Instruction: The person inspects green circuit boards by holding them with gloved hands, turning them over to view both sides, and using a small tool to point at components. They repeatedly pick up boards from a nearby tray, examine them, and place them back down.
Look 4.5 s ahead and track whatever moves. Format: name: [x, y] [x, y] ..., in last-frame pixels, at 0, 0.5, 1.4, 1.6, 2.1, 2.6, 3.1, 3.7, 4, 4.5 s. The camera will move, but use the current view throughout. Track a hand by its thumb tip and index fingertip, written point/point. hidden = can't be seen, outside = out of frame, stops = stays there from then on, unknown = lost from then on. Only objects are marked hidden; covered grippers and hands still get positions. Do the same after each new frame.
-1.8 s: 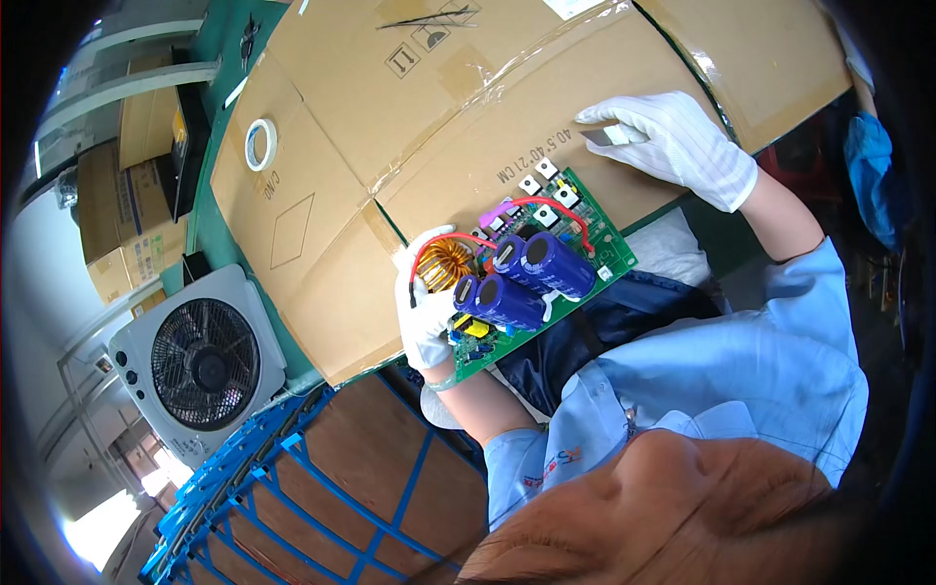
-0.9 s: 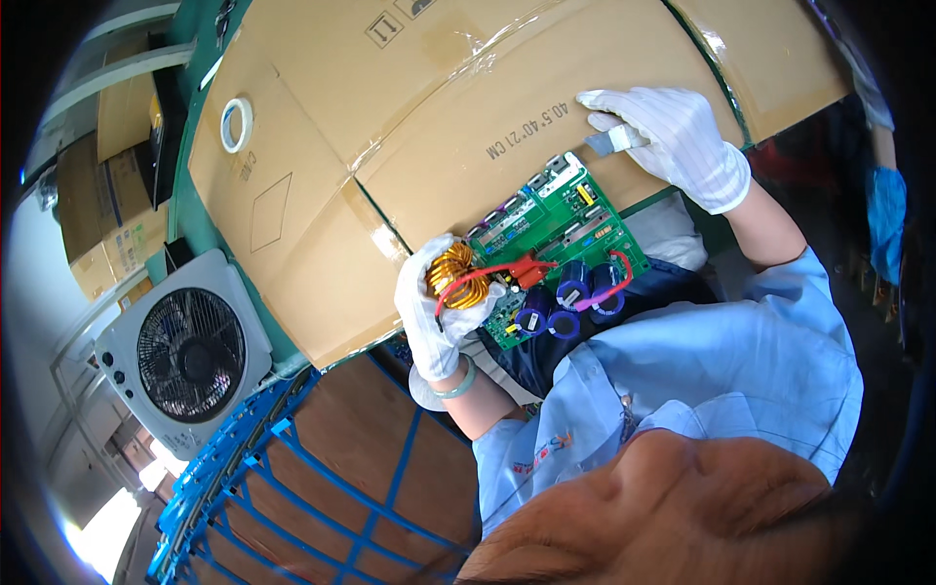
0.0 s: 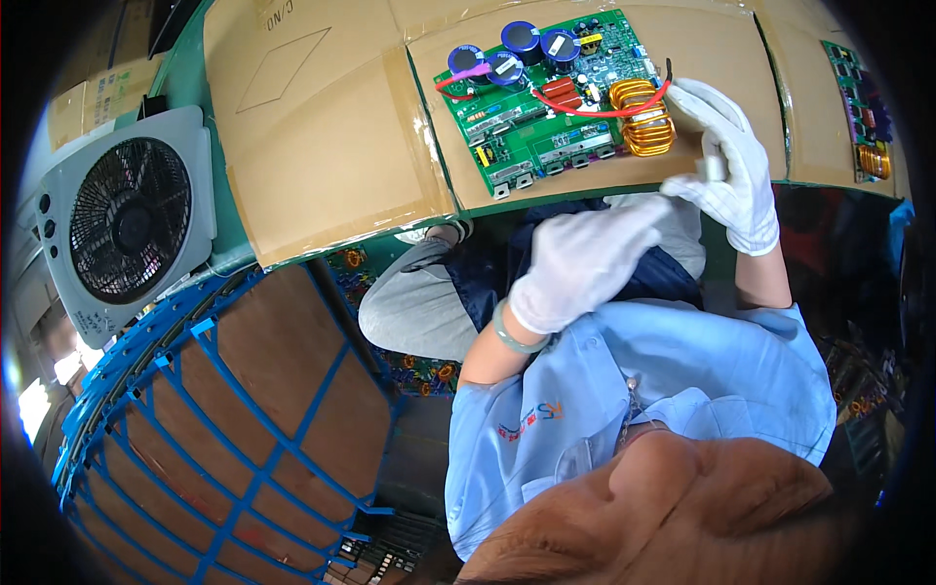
green circuit board with copper coil: [553, 105] [590, 131] [598, 120] [593, 119] [593, 114] [593, 113] [601, 105] [604, 101] [605, 95] [601, 104]
small metal blade tool: [712, 161] hidden hidden hidden hidden [742, 93] [739, 87] [745, 87] [747, 81] [741, 87]
left hand: [644, 238]/[652, 207] [561, 191]/[473, 45] [511, 57]/[507, 27] [471, 64]/[491, 33] [496, 82]/[479, 27] [425, 65]/[421, 44] [475, 106]/[491, 110] [429, 116]/[453, 119] [429, 115]/[451, 114] [449, 128]/[467, 120]
right hand: [663, 183]/[677, 95] [660, 177]/[662, 70] [683, 153]/[667, 43] [681, 147]/[664, 41] [683, 143]/[665, 38] [685, 136]/[665, 34] [692, 127]/[666, 31] [694, 127]/[673, 33] [694, 124]/[674, 29] [690, 133]/[673, 34]

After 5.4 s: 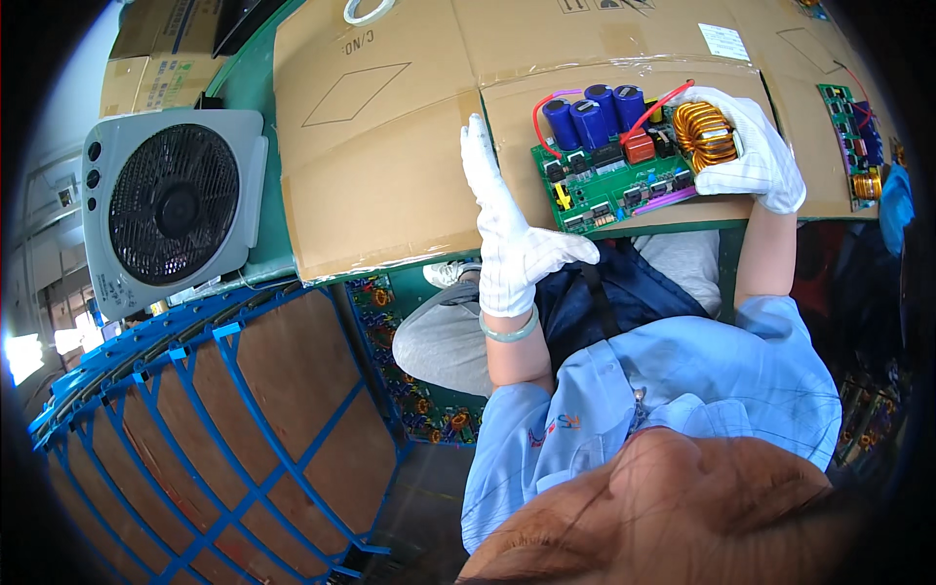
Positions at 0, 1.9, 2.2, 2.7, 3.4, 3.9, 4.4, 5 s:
small metal blade tool: [736, 142] [721, 148] [719, 152] [718, 147] [721, 110] hidden hidden hidden
left hand: [610, 265]/[468, 129] [651, 196]/[548, 84] [653, 187]/[554, 85] [666, 177]/[585, 66] [504, 168]/[498, 149] [528, 186]/[534, 178] [514, 183]/[527, 160] [582, 222]/[537, 163]
right hand: [695, 186]/[681, 104] [685, 192]/[669, 110] [684, 195]/[670, 111] [681, 196]/[667, 101] [683, 149]/[667, 81] [692, 143]/[676, 74] stops

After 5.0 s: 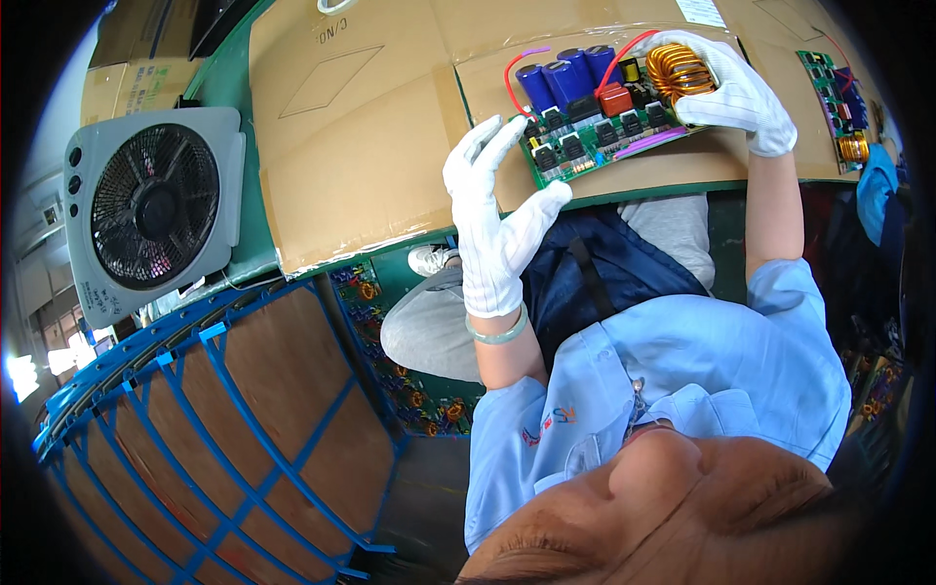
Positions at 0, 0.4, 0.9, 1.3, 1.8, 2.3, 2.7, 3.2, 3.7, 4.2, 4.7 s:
left hand: [565, 188]/[515, 129] [592, 200]/[539, 128] [581, 199]/[533, 136] [575, 199]/[532, 146] [573, 198]/[534, 144] [562, 197]/[533, 145] [568, 203]/[536, 145] [575, 197]/[540, 137] [569, 191]/[536, 138] [546, 148]/[536, 138] [552, 143]/[540, 146]

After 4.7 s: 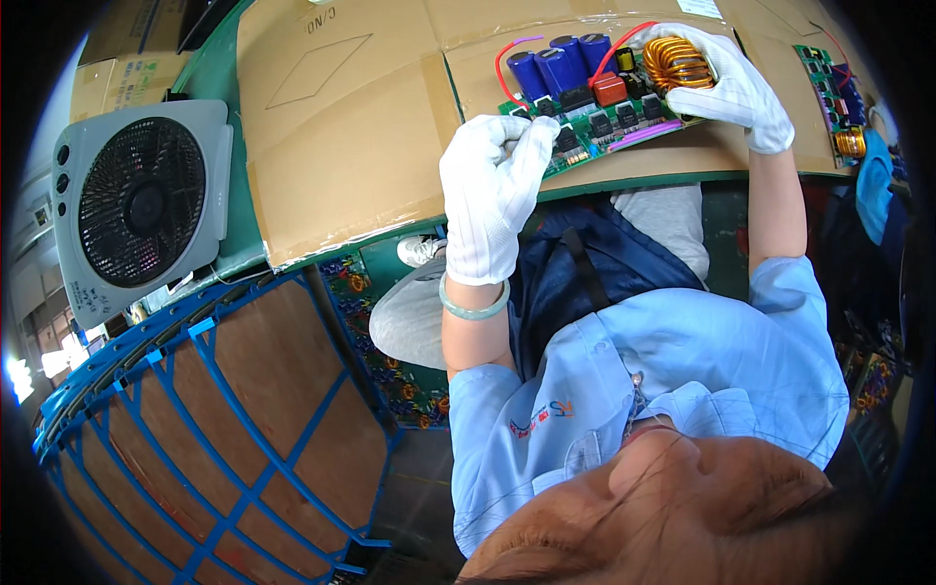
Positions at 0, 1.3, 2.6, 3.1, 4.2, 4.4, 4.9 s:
left hand: [544, 129]/[532, 133] [440, 155]/[453, 145] [484, 160]/[498, 154] stops
right hand: [672, 99]/[655, 40] [670, 84]/[655, 29] [670, 105]/[651, 34] [672, 108]/[655, 41] [659, 100]/[624, 38] stops

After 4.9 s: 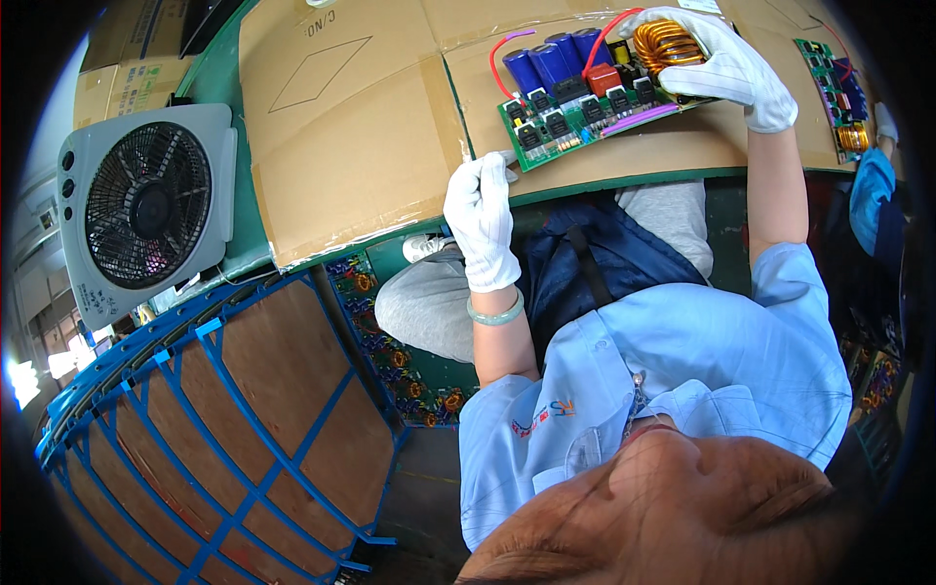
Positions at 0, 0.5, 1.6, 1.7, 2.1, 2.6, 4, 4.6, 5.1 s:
green circuit board with copper coil: [600, 97] [602, 96] [591, 75] [593, 75] [563, 108] [431, 83] [450, 88] [453, 78] [402, 170]
small metal blade tool: hidden hidden [732, 146] [736, 124] [684, 106] [685, 106] hidden hidden hidden
green circuit board with copper coil: [834, 99] [834, 99] [834, 99] [834, 99] [834, 99] [834, 99] [840, 79] [843, 83] [765, 19]
left hand: [492, 158]/[500, 156] [496, 161]/[506, 157] [652, 147]/[627, 107] [643, 139]/[624, 114] [548, 149]/[519, 115] [425, 130]/[461, 108] [430, 125]/[465, 94] [423, 119]/[461, 81] [464, 204]/[421, 172]
right hand: [653, 98]/[626, 39] [663, 88]/[644, 29] [692, 123]/[689, 109] [702, 97]/[700, 87] [677, 101]/[680, 82] [676, 101]/[677, 77] [840, 106]/[856, 102] [840, 118]/[855, 113] [778, 86]/[795, 61]

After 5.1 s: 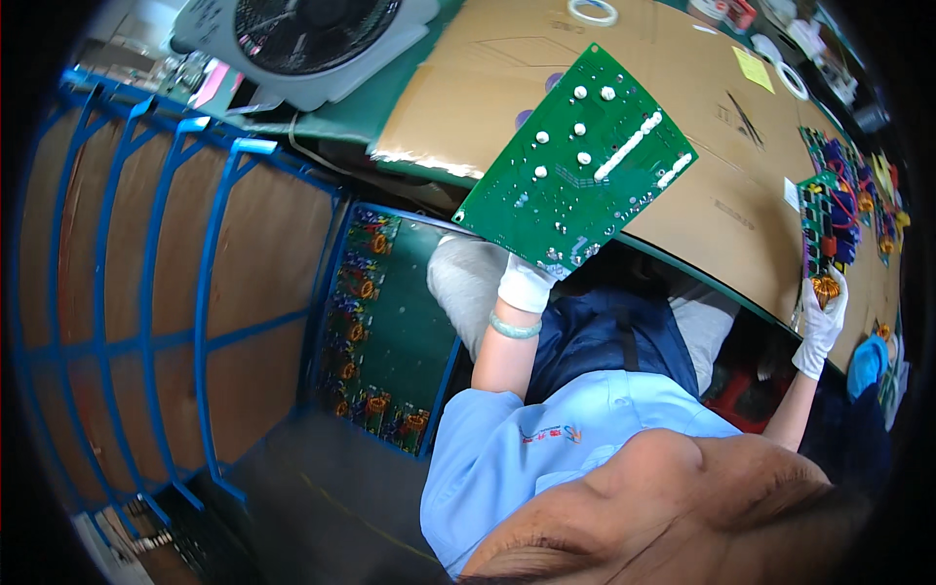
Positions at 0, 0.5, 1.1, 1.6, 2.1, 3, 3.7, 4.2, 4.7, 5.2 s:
green circuit board with copper coil: [573, 164] [530, 243] [494, 305] [497, 318] [498, 319] [487, 323] [423, 333] [408, 352] [410, 359] [407, 362]
small metal blade tool: hidden hidden [525, 286] [522, 289] [524, 283] [617, 270] [645, 260] hidden hidden hidden
green circuit board with copper coil: [828, 234] [695, 177] [704, 196] stops
left hand: [594, 221]/[588, 176] [546, 279]/[534, 240] [497, 340]/[498, 311] [508, 362]/[506, 348] [485, 352]/[498, 347] [509, 360]/[499, 336] [443, 362]/[428, 351] [424, 336]/[413, 345] stops
right hand: [812, 281]/[832, 269] [718, 227]/[731, 188] [537, 303]/[538, 273] [535, 300]/[539, 289] [537, 293]/[540, 286] [612, 285]/[609, 259] [639, 275]/[640, 257] [636, 268]/[637, 258] [649, 268]/[650, 261] [639, 271]/[640, 264]

